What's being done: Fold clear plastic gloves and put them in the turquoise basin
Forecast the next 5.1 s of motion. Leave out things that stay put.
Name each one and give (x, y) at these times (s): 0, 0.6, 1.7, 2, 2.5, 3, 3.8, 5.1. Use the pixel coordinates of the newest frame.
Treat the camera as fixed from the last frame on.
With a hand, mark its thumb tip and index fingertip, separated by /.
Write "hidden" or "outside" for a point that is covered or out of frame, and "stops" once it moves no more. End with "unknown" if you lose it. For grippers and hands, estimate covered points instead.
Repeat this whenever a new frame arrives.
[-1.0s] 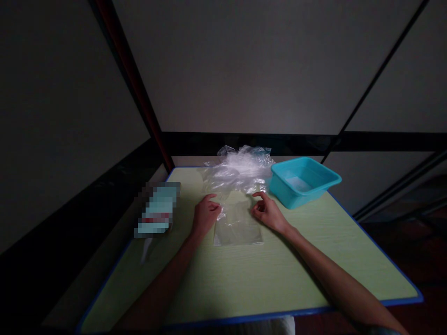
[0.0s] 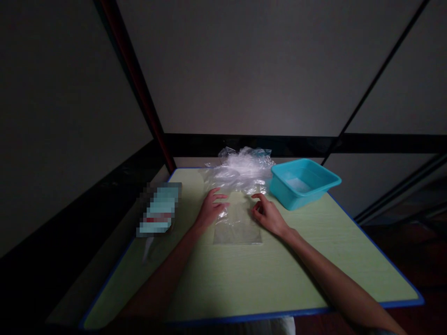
left hand: (229, 204)/(221, 191) (218, 197)/(215, 188) (222, 218)/(220, 204) (231, 221)/(232, 204) (231, 230)/(230, 212) (215, 245)/(224, 235) (218, 249)/(225, 239) (216, 231)/(220, 232)
right hand: (255, 211)/(251, 199) (258, 210)/(255, 199) (246, 225)/(244, 205) (245, 225)/(241, 207) (246, 229)/(245, 210) (266, 249)/(265, 248) (264, 242)/(261, 245) (262, 228)/(262, 233)

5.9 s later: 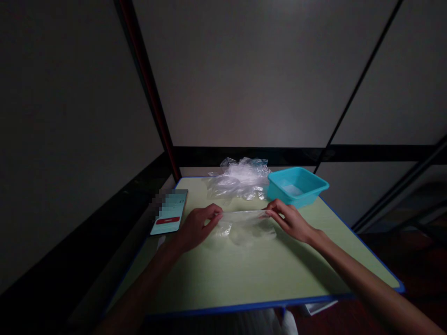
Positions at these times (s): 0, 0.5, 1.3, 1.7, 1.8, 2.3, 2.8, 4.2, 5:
clear plastic glove: (245, 228) (249, 240) (242, 240) (242, 238) (242, 238) (243, 239) (243, 238) (241, 234) (241, 234)
left hand: (220, 216)/(221, 219) (224, 219)/(221, 222) (231, 223)/(225, 226) (226, 221)/(225, 221) (225, 222)/(225, 219) (229, 235)/(225, 242) (229, 245)/(226, 253) (224, 221)/(228, 209) (221, 222)/(226, 209)
right hand: (268, 212)/(267, 215) (275, 213)/(275, 217) (254, 219)/(260, 219) (257, 212)/(261, 214) (259, 213)/(263, 214) (264, 231)/(264, 227) (272, 242)/(271, 241) (261, 220)/(254, 212) (262, 221)/(254, 211)

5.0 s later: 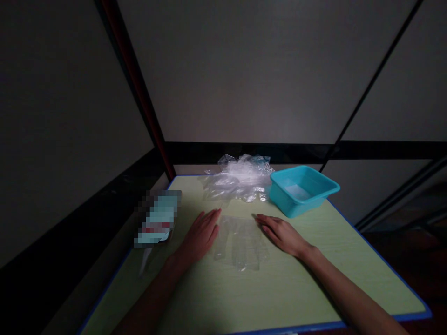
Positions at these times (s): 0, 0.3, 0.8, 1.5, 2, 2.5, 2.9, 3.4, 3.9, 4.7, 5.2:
clear plastic glove: (240, 243) (240, 243) (241, 243) (240, 245) (241, 243) (241, 241) (241, 241) (246, 247) (242, 262) (243, 262) (243, 248)
left hand: (217, 227)/(224, 213) (218, 226)/(225, 213) (236, 238)/(238, 219) (239, 245)/(239, 221) (217, 220)/(220, 215) (212, 218)/(214, 218) (210, 216)/(211, 217) (211, 218)/(212, 217) stops
right hand: (263, 228)/(255, 216) (263, 228)/(255, 216) (263, 227)/(253, 217) (248, 255)/(241, 226) (263, 219)/(262, 223) (259, 219)/(262, 221) (263, 222)/(266, 225) (277, 240)/(278, 243) (279, 278)/(277, 280) (271, 285)/(250, 228) (261, 256)/(251, 213)

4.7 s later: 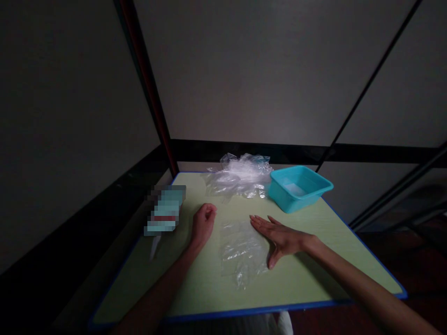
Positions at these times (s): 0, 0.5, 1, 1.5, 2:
clear plastic glove: (243, 251) (244, 238) (245, 241) (243, 240) (240, 240)
left hand: (214, 212)/(215, 211) (214, 212)/(217, 210) (259, 250)/(248, 216) (254, 253)/(243, 219) (238, 252)/(231, 219)
right hand: (269, 271)/(250, 222) (261, 245)/(252, 207) (247, 235)/(244, 216) unknown

